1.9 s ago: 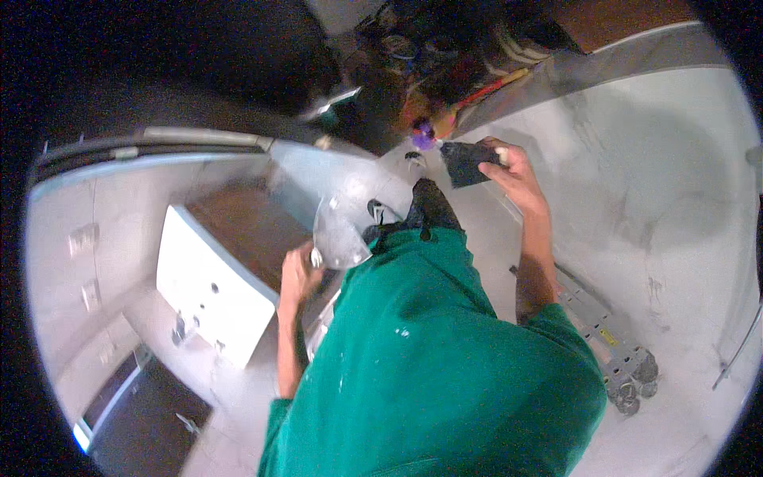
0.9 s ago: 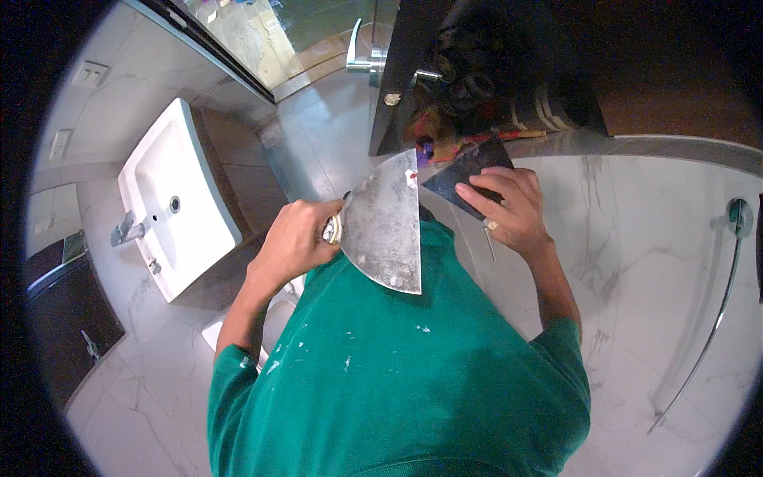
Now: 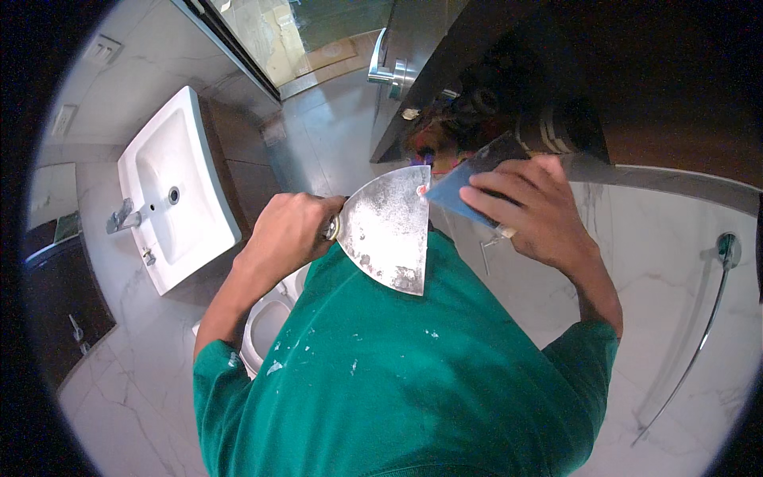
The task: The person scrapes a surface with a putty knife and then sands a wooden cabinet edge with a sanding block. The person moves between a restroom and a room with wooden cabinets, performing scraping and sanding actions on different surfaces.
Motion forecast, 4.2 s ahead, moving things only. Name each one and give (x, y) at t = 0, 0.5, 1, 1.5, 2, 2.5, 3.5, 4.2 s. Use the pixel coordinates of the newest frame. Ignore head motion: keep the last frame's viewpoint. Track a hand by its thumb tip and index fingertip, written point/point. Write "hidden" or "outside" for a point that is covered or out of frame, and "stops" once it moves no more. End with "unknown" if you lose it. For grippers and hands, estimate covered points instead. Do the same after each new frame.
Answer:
wide putty knife with yellow handle: (383, 228) (359, 244) (345, 262) (254, 220) (170, 130) (194, 18) outside (207, 4)
dark rectangular steel scraper: (479, 181) (451, 202) (420, 217) (279, 148) (186, 68) outside outside outside
left hand: (329, 234)/(337, 208) (311, 250)/(316, 229) (298, 278)/(298, 251) (224, 241)/(227, 216) (149, 155)/(153, 138) (185, 29)/(186, 23) outside (210, 3)/(206, 8)
right hand: (499, 208)/(461, 195) (476, 231)/(439, 214) (445, 242)/(405, 226) (295, 184)/(268, 164) (189, 81)/(179, 72) outside outside outside

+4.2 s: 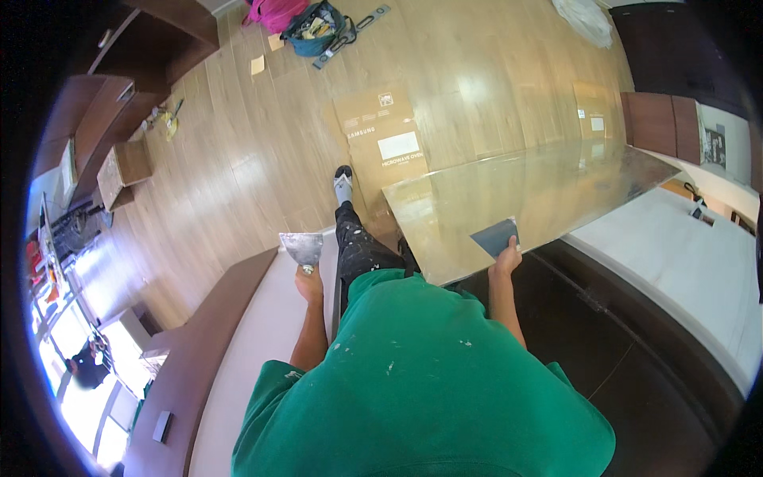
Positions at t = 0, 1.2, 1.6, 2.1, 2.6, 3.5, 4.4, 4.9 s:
wide putty knife with yellow handle: (304, 250) (308, 146) (320, 37) (197, 88) (128, 46) hidden hidden hidden
dark rectangular steel scraper: (496, 237) (514, 209) (519, 204) (507, 179) outside hidden hidden hidden
left hand: (315, 261)/(309, 263) (324, 159)/(312, 164) (332, 59)/(321, 64) (192, 120)/(204, 136) (118, 61)/(125, 93) unknown
right hand: (513, 235)/(509, 233) (529, 208)/(525, 211) (537, 206)/(530, 209) (523, 182)/(516, 176) outside unknown

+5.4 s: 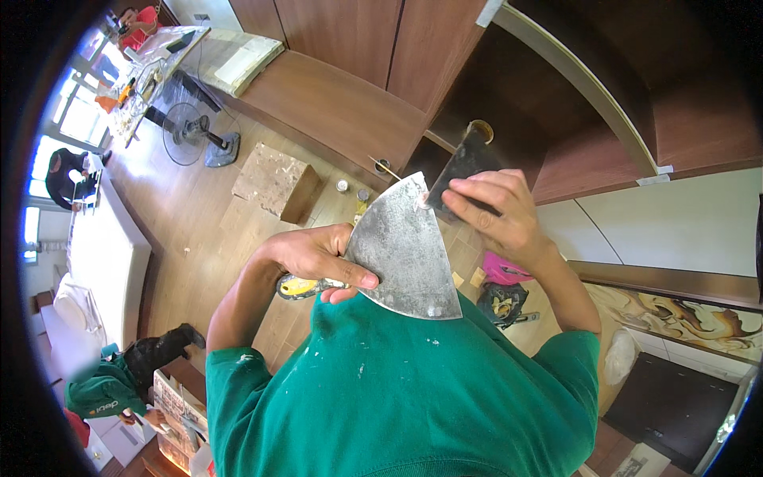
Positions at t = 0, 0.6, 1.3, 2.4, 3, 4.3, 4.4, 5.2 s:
wide putty knife with yellow handle: (393, 253) (340, 256) (354, 255) (344, 290) (340, 283) (354, 223) (355, 227) (369, 230)
dark rectangular steel scraper: (467, 176) (419, 182) (458, 153) (452, 186) (435, 185) (414, 204) (413, 211) (421, 215)
left hand: (375, 285)/(359, 291) (331, 285)/(291, 302) (334, 289)/(301, 302) (325, 324)/(289, 334) (329, 316)/(291, 329) (350, 247)/(337, 284) (352, 252)/(331, 289) (360, 255)/(338, 284)
right hand: (462, 217)/(441, 199) (428, 239)/(391, 215) (462, 208)/(432, 186) (449, 234)/(415, 213) (439, 260)/(400, 238) (407, 242)/(410, 176) (406, 248)/(409, 184) (418, 245)/(409, 194)

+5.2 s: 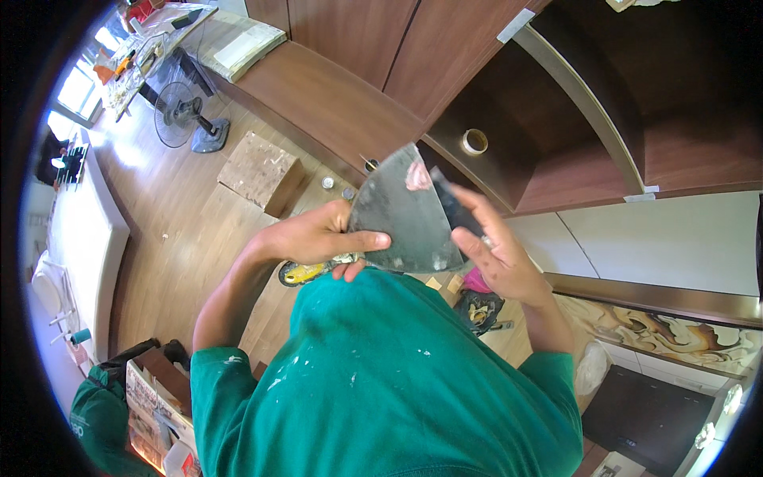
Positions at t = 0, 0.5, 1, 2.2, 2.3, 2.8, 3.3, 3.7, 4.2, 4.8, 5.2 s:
wide putty knife with yellow handle: (397, 217) (394, 206) (391, 206) (392, 209) (392, 210) (382, 226) (384, 223) (414, 201) (435, 217) (420, 198) (411, 187)
dark rectangular steel scraper: (455, 205) (459, 214) (454, 215) (452, 212) (452, 213) (444, 247) (444, 264) (497, 246) (488, 214) (477, 177) (488, 217)
left hand: (389, 240)/(357, 272) (391, 229)/(386, 228) (387, 223)/(377, 197) (388, 227)/(380, 198) (389, 228)/(380, 199) (380, 245)/(372, 205) (377, 238)/(370, 206) (407, 214)/(397, 202) (429, 230)/(416, 216) (413, 210)/(407, 210) (410, 197)/(411, 203)
right hand: (453, 233)/(442, 184) (441, 243)/(444, 191) (441, 246)/(446, 187) (448, 242)/(450, 190) (447, 244)/(449, 192) (434, 262)/(431, 214) (445, 250)/(437, 229) (480, 196)/(448, 220) (442, 184)/(412, 191) (488, 187)/(494, 169) (516, 190)/(509, 190)

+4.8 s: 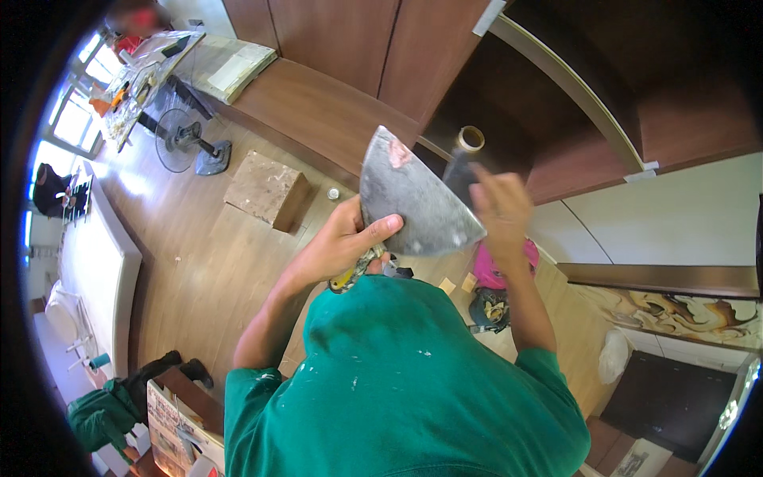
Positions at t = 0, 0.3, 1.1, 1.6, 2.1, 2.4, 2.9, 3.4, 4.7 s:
wide putty knife with yellow handle: (405, 205) (397, 195) (425, 210) (413, 231) (408, 282) (398, 284) (388, 286) (384, 281) (378, 287)
dark rectangular steel scraper: (463, 179) (476, 217) (470, 213) (526, 185) (457, 223) (477, 206) (470, 206) (469, 193) (483, 194)
left hand: (398, 217)/(396, 218) (396, 205)/(400, 210) (442, 235)/(419, 246) (410, 248)/(411, 245) (395, 300)/(411, 284) (390, 302)/(402, 289) (379, 307)/(387, 296) (375, 302)/(385, 292) (364, 310)/(376, 298)
right hand: (475, 187)/(479, 169) (501, 188)/(495, 188) (478, 184)/(472, 184) (546, 184)/(539, 161) (454, 261)/(441, 254) (480, 243)/(456, 237) (482, 254)/(453, 246) (482, 246)/(456, 242) (485, 248)/(460, 240)

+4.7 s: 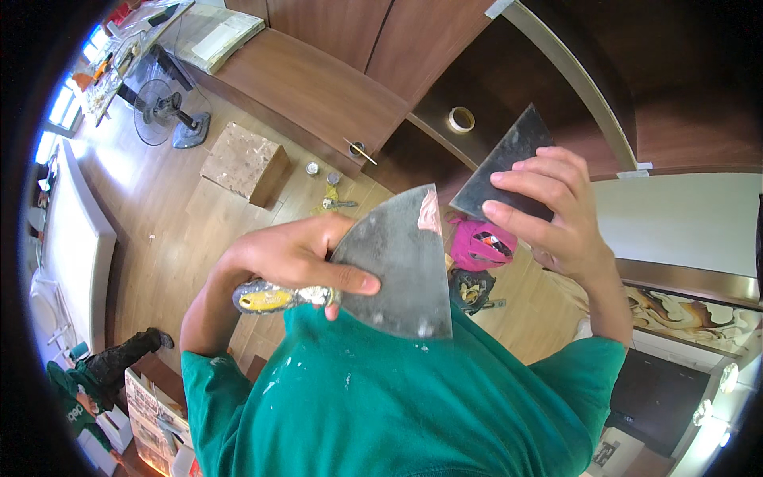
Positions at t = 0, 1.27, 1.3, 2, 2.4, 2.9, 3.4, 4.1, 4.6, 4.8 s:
wide putty knife with yellow handle: (390, 266) (404, 232) (408, 227) (412, 124) (435, 131) (429, 200) (421, 244) (359, 251) (327, 214) (355, 164)
dark rectangular steel scraper: (510, 169) (524, 141) (523, 151) (494, 157) (484, 163) (492, 155) (475, 181) (469, 163) (418, 128) (473, 104)
left hand: (377, 293)/(385, 279) (387, 256)/(408, 239) (389, 252)/(410, 235) (411, 122)/(416, 134) (448, 148)/(432, 159) (429, 195)/(407, 209) (410, 239)/(423, 227) (357, 262)/(367, 247) (308, 214)/(334, 206) (339, 157)/(363, 159)
right hand: (507, 227)/(486, 215) (501, 194)/(493, 180) (502, 197)/(496, 184) (512, 135)/(491, 136) (500, 141)/(488, 141) (522, 138)/(506, 130) (464, 224)/(455, 218) (474, 208)/(440, 194) (422, 176)/(384, 161) (476, 139)/(458, 105)

